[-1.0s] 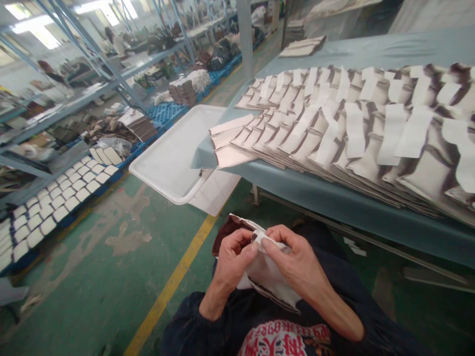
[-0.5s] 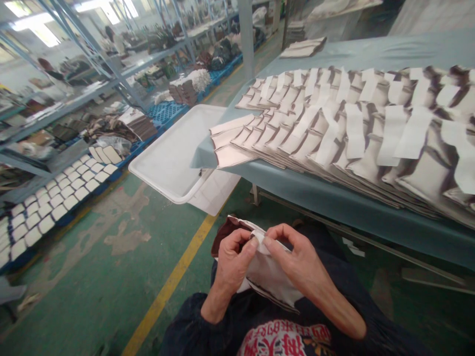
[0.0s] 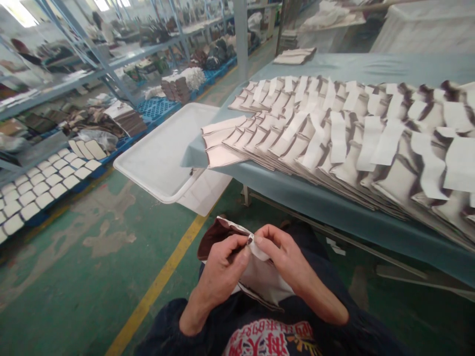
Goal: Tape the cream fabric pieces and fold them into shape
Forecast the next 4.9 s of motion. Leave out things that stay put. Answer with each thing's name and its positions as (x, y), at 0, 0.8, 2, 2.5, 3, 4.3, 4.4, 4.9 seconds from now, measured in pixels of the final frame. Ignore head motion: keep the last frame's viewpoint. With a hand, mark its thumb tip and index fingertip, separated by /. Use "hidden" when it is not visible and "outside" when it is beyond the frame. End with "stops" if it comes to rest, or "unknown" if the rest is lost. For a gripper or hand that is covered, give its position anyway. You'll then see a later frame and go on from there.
cream fabric piece with brown lining: (252, 269) (258, 270) (254, 290) (260, 283) (266, 275) (268, 251) (263, 273) (256, 275)
white tape strip: (260, 251) (263, 251) (272, 269) (277, 271) (282, 273) (279, 284) (270, 293) (246, 276)
left hand: (251, 249)/(258, 252) (243, 240)/(248, 245) (255, 241)/(269, 243) unknown
right hand: (254, 238)/(259, 249) (259, 222)/(254, 229) (277, 240)/(279, 244) unknown

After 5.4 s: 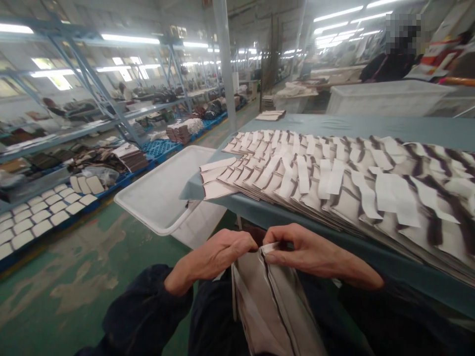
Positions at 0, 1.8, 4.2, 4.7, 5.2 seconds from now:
cream fabric piece with brown lining: (267, 297) (244, 258) hidden hidden hidden
white tape strip: hidden hidden (245, 138) (239, 124) (238, 159)
left hand: (253, 241)/(249, 262) (245, 253)/(246, 259) unknown
right hand: (264, 257)/(272, 257) (252, 250)/(254, 251) (244, 144)/(248, 142) (242, 123)/(243, 126) (237, 155)/(239, 164)

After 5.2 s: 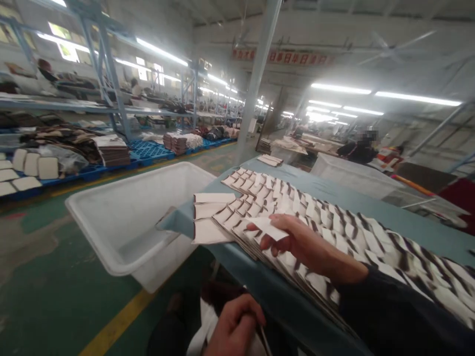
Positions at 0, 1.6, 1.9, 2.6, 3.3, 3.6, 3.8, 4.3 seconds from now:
white tape strip: (267, 227) outside outside outside outside outside outside outside

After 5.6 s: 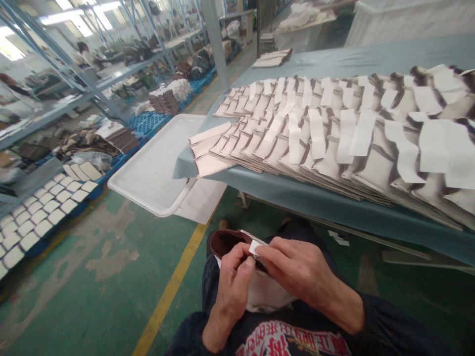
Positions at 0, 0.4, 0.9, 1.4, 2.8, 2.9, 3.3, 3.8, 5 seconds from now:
cream fabric piece with brown lining: (258, 285) (254, 285) (256, 283) (255, 281) (249, 286) (249, 286) (250, 288) (249, 289) (256, 287)
white tape strip: (261, 252) (263, 256) (268, 253) (269, 258) (257, 260) (257, 261) (258, 262) (257, 265) (261, 268)
left hand: (252, 255)/(261, 261) (251, 250)/(254, 261) (240, 247)/(252, 259) (252, 256)/(246, 254) (247, 255)/(245, 272) (246, 255)/(244, 273) (247, 258)/(245, 273) (240, 252)/(242, 270) (251, 270)/(253, 271)
right hand: (265, 255)/(259, 256) (264, 256)/(256, 246) (261, 236)/(265, 245) (263, 250)/(267, 260) (254, 255)/(261, 263) stops

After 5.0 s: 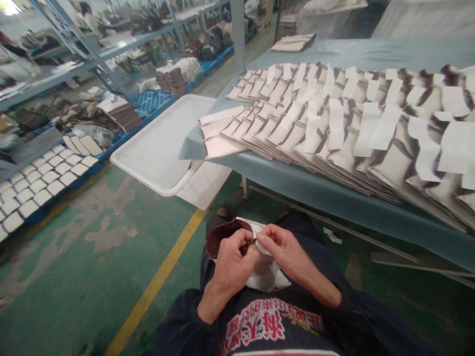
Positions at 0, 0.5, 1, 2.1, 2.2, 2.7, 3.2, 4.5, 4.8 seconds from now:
cream fabric piece with brown lining: (258, 263) (260, 251) (248, 248) (265, 268) (265, 266) (260, 266) (264, 266) (273, 268) (277, 269)
white tape strip: hidden hidden hidden hidden hidden hidden (242, 281) (260, 288) (258, 285)
white tape strip: (264, 247) (272, 240) (263, 235) (274, 276) (273, 274) (270, 269) (273, 270) (283, 278) (283, 277)
left hand: (255, 248)/(256, 249) (253, 229)/(257, 232) (243, 215)/(250, 215) (250, 236)/(257, 237) (252, 236)/(259, 236) (250, 232)/(256, 231) (249, 230)/(259, 229) (258, 230)/(257, 241) (265, 237)/(261, 246)
right hand: (256, 235)/(265, 245) (259, 205)/(265, 229) (262, 259)/(271, 269) (260, 239)/(272, 237) (266, 234)/(274, 237) (269, 227)/(269, 235) (267, 228)/(271, 231) (281, 249)/(281, 255) (280, 241)/(276, 245)

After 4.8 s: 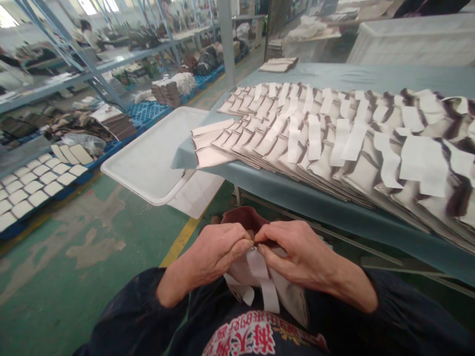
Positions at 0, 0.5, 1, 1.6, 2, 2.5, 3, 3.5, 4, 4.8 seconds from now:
cream fabric piece with brown lining: (260, 275) (261, 281) (264, 277) (258, 271) (256, 276) (249, 268) (240, 262) (221, 263) (211, 262) (223, 265)
white tape strip: (242, 292) (232, 297) hidden hidden hidden hidden hidden hidden (181, 266) hidden
white tape strip: (265, 283) (264, 291) (267, 293) (269, 291) (260, 291) (235, 281) (214, 249) (227, 258) (239, 266) (259, 254)
left hand: (248, 244)/(246, 253) (256, 262)/(244, 265) (261, 264)/(246, 277) (268, 295)/(247, 283) (249, 253)/(238, 271) (228, 247)/(216, 263) (213, 223)/(204, 238) (229, 215)/(217, 231) (227, 217)/(211, 229) (231, 236)/(232, 239)
right hand: (263, 247)/(260, 252) (260, 255)/(261, 264) (258, 245)/(271, 258) (263, 235)/(269, 254) (256, 236)/(265, 253) (279, 214)/(265, 231) (254, 219)/(260, 223) (229, 248)/(236, 239) (229, 234)/(232, 239) (231, 224)/(244, 243)

